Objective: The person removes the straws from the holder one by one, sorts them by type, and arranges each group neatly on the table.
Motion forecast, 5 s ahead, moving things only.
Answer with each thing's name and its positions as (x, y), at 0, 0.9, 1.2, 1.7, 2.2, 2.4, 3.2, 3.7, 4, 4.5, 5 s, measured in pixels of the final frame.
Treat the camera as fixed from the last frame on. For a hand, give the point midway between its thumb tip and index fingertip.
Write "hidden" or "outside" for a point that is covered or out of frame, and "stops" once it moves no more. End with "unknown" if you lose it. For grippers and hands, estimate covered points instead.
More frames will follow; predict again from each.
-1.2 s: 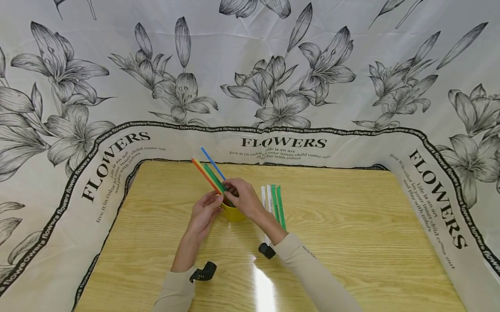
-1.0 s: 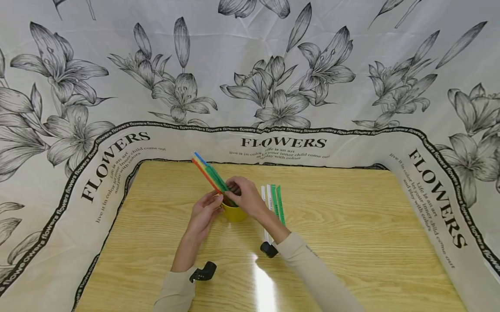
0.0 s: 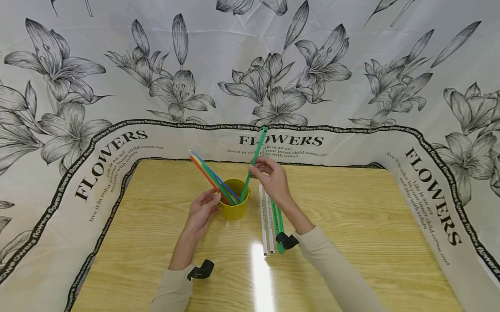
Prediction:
green wrapped straw: (254, 163) (274, 172) (278, 177) (284, 188) (288, 196) (288, 201) (287, 213) stops
right hand: (259, 165) (282, 165) (286, 171) (290, 180) (294, 189) (294, 194) (293, 205) (293, 202) (290, 195) (281, 180) (263, 173)

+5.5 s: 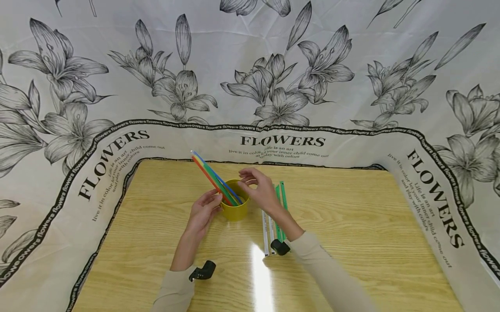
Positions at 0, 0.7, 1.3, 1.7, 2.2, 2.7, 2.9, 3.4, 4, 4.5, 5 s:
green wrapped straw: (222, 185) (218, 181) (218, 184) (230, 182) (248, 170) (265, 166) (271, 172) (280, 185) (293, 200) (296, 213) (294, 218)
right hand: (247, 177) (231, 186) (229, 189) (237, 184) (255, 170) (275, 160) (280, 164) (289, 176) (300, 191) (303, 202) (299, 207)

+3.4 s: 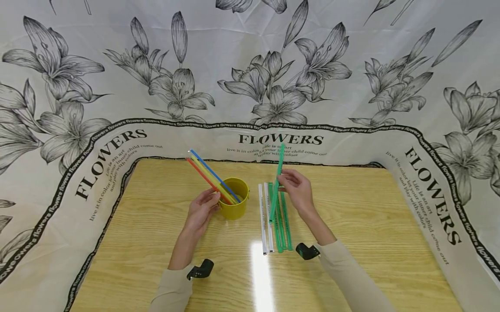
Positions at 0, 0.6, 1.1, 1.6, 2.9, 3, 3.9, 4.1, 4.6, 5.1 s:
green wrapped straw: (277, 183) (290, 198) (294, 211) stops
blue straw: (216, 177) (216, 177) (216, 177) (216, 177) (216, 177) (216, 177) (216, 176) (216, 175) (224, 167) (249, 158)
right hand: (287, 174) (298, 189) (301, 200) (298, 206) (269, 176) (264, 174) (235, 180) (233, 182) (236, 179) (255, 166)

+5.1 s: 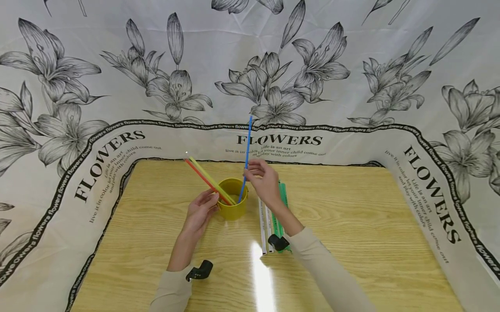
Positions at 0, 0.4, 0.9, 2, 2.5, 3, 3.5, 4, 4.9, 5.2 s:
blue straw: (247, 159) (263, 156) (279, 168) (306, 199) (317, 212) (320, 217) (316, 213) stops
right hand: (253, 167) (268, 162) (284, 172) (313, 199) (325, 210) (326, 215) (325, 209) (320, 198) (294, 177) (281, 174)

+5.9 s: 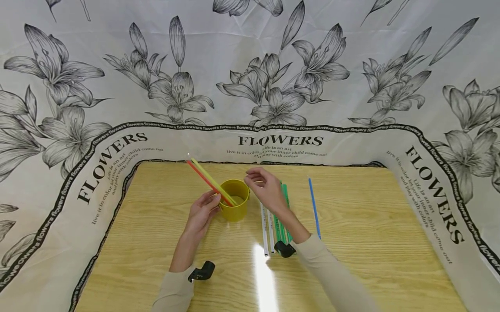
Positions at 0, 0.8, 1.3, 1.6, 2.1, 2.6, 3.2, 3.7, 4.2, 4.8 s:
red straw: (210, 183) (209, 183) (210, 184) (215, 180) (215, 180) (213, 181) (227, 175) (253, 164) (269, 160) (285, 175)
right hand: (253, 176) (223, 187) (222, 188) (229, 187) (225, 185) (224, 186) (236, 180) (259, 166) (277, 158) (294, 170)

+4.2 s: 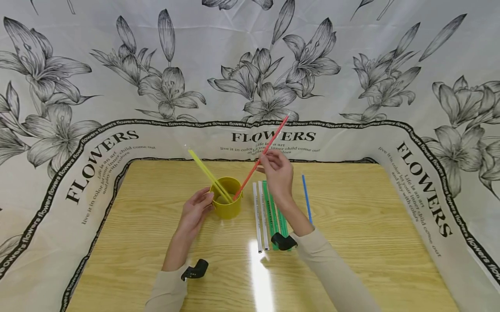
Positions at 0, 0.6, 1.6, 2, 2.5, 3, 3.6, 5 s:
red straw: (262, 157) (278, 172) (301, 197) (312, 203) (316, 210) (313, 212) stops
right hand: (270, 155) (286, 167) (310, 188) (319, 194) (322, 200) (319, 203) (315, 196) (268, 170)

